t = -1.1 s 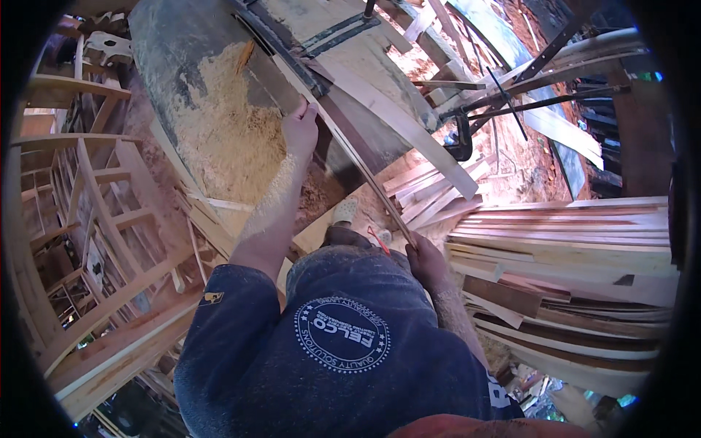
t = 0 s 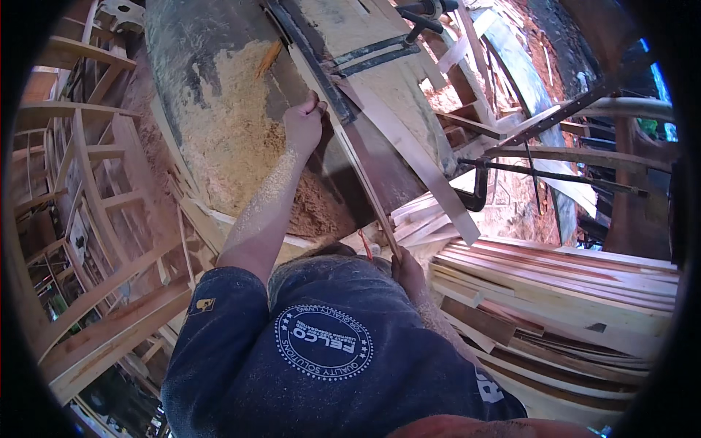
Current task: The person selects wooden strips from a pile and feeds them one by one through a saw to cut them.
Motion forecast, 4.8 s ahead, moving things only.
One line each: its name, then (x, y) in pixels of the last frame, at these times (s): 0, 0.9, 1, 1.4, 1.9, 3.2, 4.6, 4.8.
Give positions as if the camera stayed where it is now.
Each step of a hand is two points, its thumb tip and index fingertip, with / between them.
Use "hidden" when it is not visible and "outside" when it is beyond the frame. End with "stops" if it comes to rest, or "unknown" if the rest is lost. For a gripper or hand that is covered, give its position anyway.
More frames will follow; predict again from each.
long thin wooden strip: (342, 137) (344, 140) (346, 144) (357, 161) (349, 152) (330, 115) (320, 98) (317, 92)
left hand: (323, 99)/(323, 91) (313, 80)/(306, 73) (311, 80)/(305, 73) (345, 136)/(335, 124) (349, 146)/(339, 138) (326, 104)/(321, 97) (313, 92)/(310, 84) (310, 90)/(306, 81)
right hand: (392, 255)/(397, 243) (396, 254)/(400, 239) (397, 257)/(401, 243) (405, 270)/(406, 257) (398, 255)/(400, 247) (380, 214)/(381, 206) (372, 197)/(373, 190) (371, 194)/(373, 186)

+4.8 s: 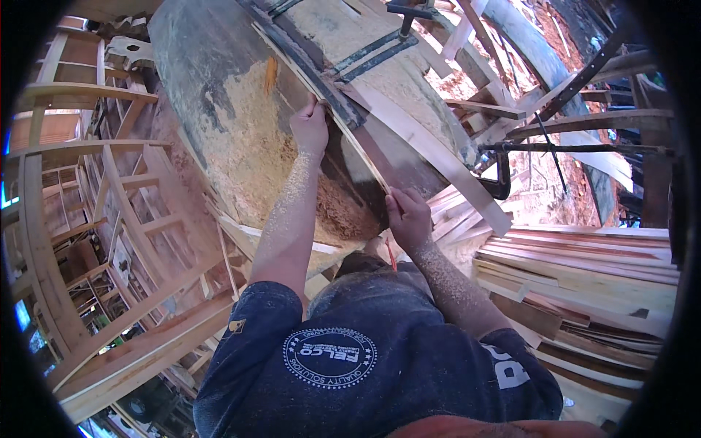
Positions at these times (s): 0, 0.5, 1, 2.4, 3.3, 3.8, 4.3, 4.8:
long thin wooden strip: (324, 102) (321, 98) (352, 135) (390, 212) (391, 215) (377, 177) (382, 171) (350, 127)
left hand: (320, 100)/(316, 92) (315, 91)/(313, 83) (347, 129)/(342, 123) (198, 267)/(196, 258) (414, 189)/(413, 171) (376, 160)/(364, 145) (371, 145)/(360, 133) (347, 114)/(343, 107)
right hand: (390, 194)/(392, 186) (384, 184)/(385, 176) (415, 228)/(417, 219) (457, 279)/(455, 285) (451, 296)/(454, 293) (444, 285)/(446, 281) (441, 281)/(443, 275) (421, 230)/(422, 228)

